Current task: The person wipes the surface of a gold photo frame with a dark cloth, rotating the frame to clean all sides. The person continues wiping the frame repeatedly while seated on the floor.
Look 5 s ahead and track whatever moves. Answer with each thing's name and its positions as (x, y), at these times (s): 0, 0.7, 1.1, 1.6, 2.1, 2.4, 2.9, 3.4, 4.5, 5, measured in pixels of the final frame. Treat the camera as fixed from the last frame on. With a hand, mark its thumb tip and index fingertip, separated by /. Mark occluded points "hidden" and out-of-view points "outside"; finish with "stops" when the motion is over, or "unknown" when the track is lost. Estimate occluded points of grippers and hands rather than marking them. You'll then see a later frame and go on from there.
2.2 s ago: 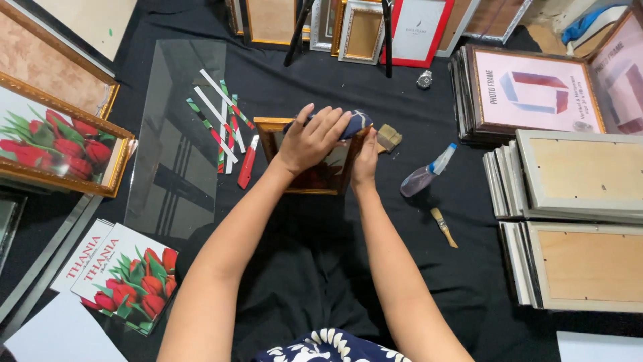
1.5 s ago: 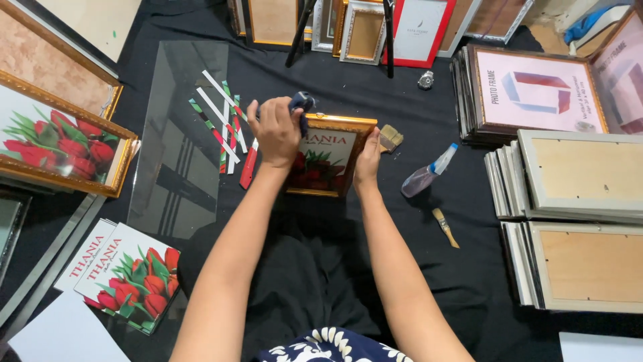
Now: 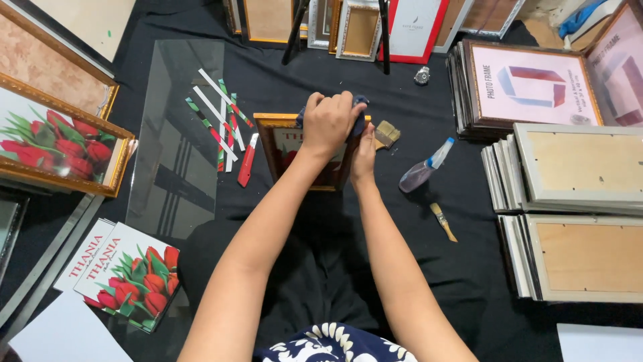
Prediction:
gold photo frame with tulip print: (309, 152) (309, 151) (305, 152) (311, 151) (311, 148) (310, 150) (308, 153) (307, 152) (302, 147) (324, 156)
dark blue cloth: (347, 111) (315, 116) (342, 121) (333, 109) (305, 98) (356, 120) (323, 126) (367, 121) (342, 173) (340, 150)
left hand: (366, 106)/(345, 108) (368, 129)/(361, 102) (346, 134)/(342, 107) (344, 119)/(332, 104) (319, 114)/(308, 101) (371, 130)/(364, 110) (311, 99)/(295, 108) (317, 121)/(303, 115) (326, 117)/(318, 114) (257, 139)/(265, 136)
right hand: (370, 126)/(350, 119) (368, 128)/(350, 121) (365, 126)/(344, 132) (365, 128)/(359, 117) (362, 125)/(362, 116) (378, 123)/(372, 118) (326, 134)/(336, 113) (381, 119)/(381, 108) (350, 169)/(349, 157) (346, 149)/(349, 144)

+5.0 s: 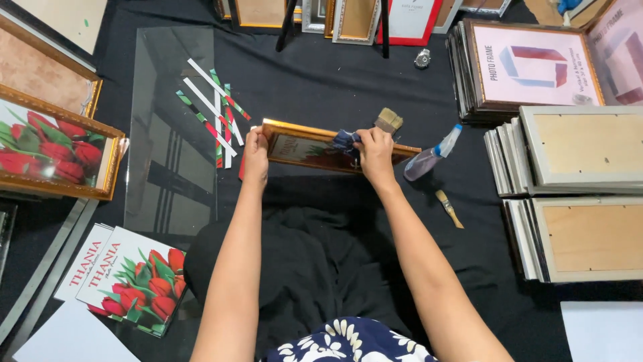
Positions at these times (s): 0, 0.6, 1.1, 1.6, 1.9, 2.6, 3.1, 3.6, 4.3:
gold photo frame with tulip print: (332, 149) (322, 156) stops
dark blue cloth: (348, 142) (310, 146) (340, 147) (282, 150) (336, 149) (293, 146) (370, 149) (363, 152) (347, 150)
left hand: (262, 135)/(269, 131) (253, 143)/(255, 133) (252, 138)/(261, 136) (252, 138)/(259, 137) (253, 138)/(261, 136) (252, 138)/(260, 137) (252, 137)/(261, 135) (252, 137)/(259, 135) (253, 134)/(253, 119)
right hand: (354, 141)/(357, 135) (308, 152)/(314, 132) (343, 148)/(348, 133) (284, 152)/(282, 135) (338, 142)/(342, 134) (276, 156)/(273, 134) (370, 144)/(376, 131) (365, 144)/(371, 133) (347, 149)/(347, 131)

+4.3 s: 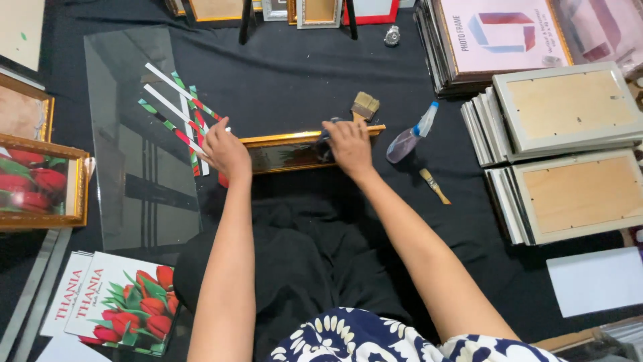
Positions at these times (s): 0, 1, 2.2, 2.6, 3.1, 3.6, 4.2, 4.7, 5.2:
gold photo frame with tulip print: (301, 150) (309, 149) (301, 127) (287, 121) (300, 125) (300, 124) (301, 124) (304, 127) (305, 127)
dark blue cloth: (328, 141) (389, 140) (301, 90) (244, 93) (261, 87) (262, 88) (285, 86) (271, 84) (261, 89)
left hand: (227, 136)/(225, 120) (336, 140)/(333, 130) (234, 99)/(262, 96) (228, 96)/(242, 89) (240, 96)/(249, 89) (235, 99)/(249, 94) (239, 97)/(250, 85) (241, 97)/(252, 87) (236, 100)/(249, 90)
right hand: (327, 139)/(325, 121) (399, 127)/(392, 114) (298, 106)/(292, 81) (240, 107)/(228, 85) (258, 105)/(247, 82) (255, 109)/(244, 87) (283, 97)/(272, 79) (272, 104)/(258, 87) (261, 109)/(242, 93)

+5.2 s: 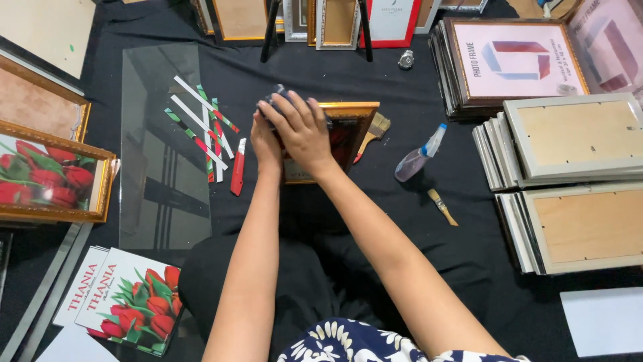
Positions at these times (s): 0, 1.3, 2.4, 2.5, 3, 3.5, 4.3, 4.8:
gold photo frame with tulip print: (318, 139) (319, 136) (317, 166) stops
dark blue cloth: (277, 101) (365, 134) (288, 155) (289, 157) (260, 160) (264, 154) (325, 156) (370, 152)
left hand: (254, 111)/(267, 102) (250, 119)/(263, 107) (242, 143)/(251, 149) (241, 146)/(248, 149) (249, 146)/(253, 146) (248, 144)/(255, 142) (244, 150)/(249, 137) (244, 151)/(252, 140)
right hand: (276, 120)/(260, 104) (359, 127)/(370, 112) (293, 162)/(286, 148) (290, 169)/(286, 145) (261, 167)/(253, 150) (259, 160)/(256, 145) (321, 155)/(321, 140) (371, 148)/(376, 138)

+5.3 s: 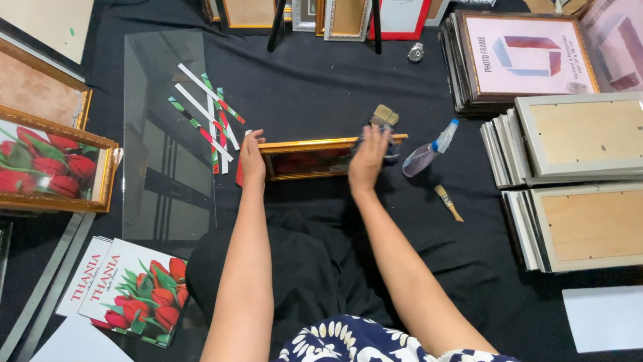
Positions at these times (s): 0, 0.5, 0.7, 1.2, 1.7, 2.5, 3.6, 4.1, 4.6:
gold photo frame with tulip print: (325, 158) (325, 156) (325, 158) (323, 156) (331, 138) (346, 129) (349, 131) (353, 131) (356, 133)
dark blue cloth: (374, 147) (314, 145) (353, 144) (391, 136) (395, 126) (314, 91) (337, 78) (330, 85) (347, 90)
left hand: (252, 140)/(263, 131) (250, 142)/(264, 133) (251, 142)/(264, 133) (250, 142)/(265, 139) (240, 137)/(253, 143) (271, 125)/(284, 121) (314, 95)/(311, 114) (319, 98)/(316, 114) (324, 98)/(321, 115)
right hand: (366, 142)/(367, 126) (306, 152)/(296, 138) (348, 144)/(352, 129) (396, 135)/(403, 123) (413, 109)/(406, 105) (314, 97)/(323, 75) (326, 107)/(330, 83) (332, 106)/(333, 81) (334, 102)/(332, 80)

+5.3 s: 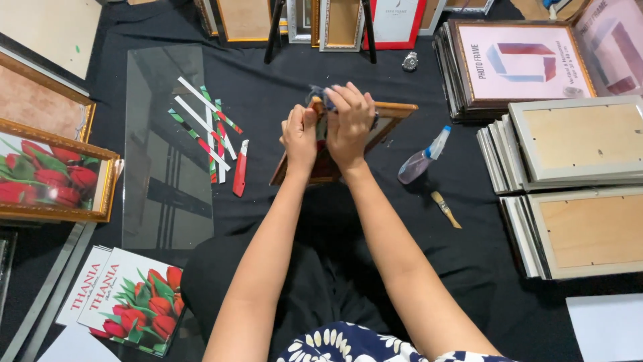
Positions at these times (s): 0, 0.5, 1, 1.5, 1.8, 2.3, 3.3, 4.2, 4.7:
gold photo frame with tulip print: (344, 138) (328, 139) (320, 142) (315, 128) (338, 141) (328, 154) (320, 162) stops
dark blue cloth: (330, 101) (369, 131) (352, 150) (369, 134) (362, 130) (338, 143) (282, 154) (356, 146) (381, 149)
left hand: (311, 108)/(308, 125) (279, 115)/(288, 134) (266, 123)/(280, 139) (245, 130)/(259, 112) (262, 151)/(272, 148) (249, 161)/(256, 166) (246, 146)/(254, 156) (247, 142)/(250, 144) (248, 140)/(247, 142)
right hand: (328, 108)/(328, 90) (386, 123)/(399, 117) (368, 134)/(381, 127) (363, 119)/(370, 113) (345, 137)/(359, 121) (326, 150)/(333, 135) (278, 165)/(275, 148) (348, 147)/(355, 137) (355, 145)/(363, 129)

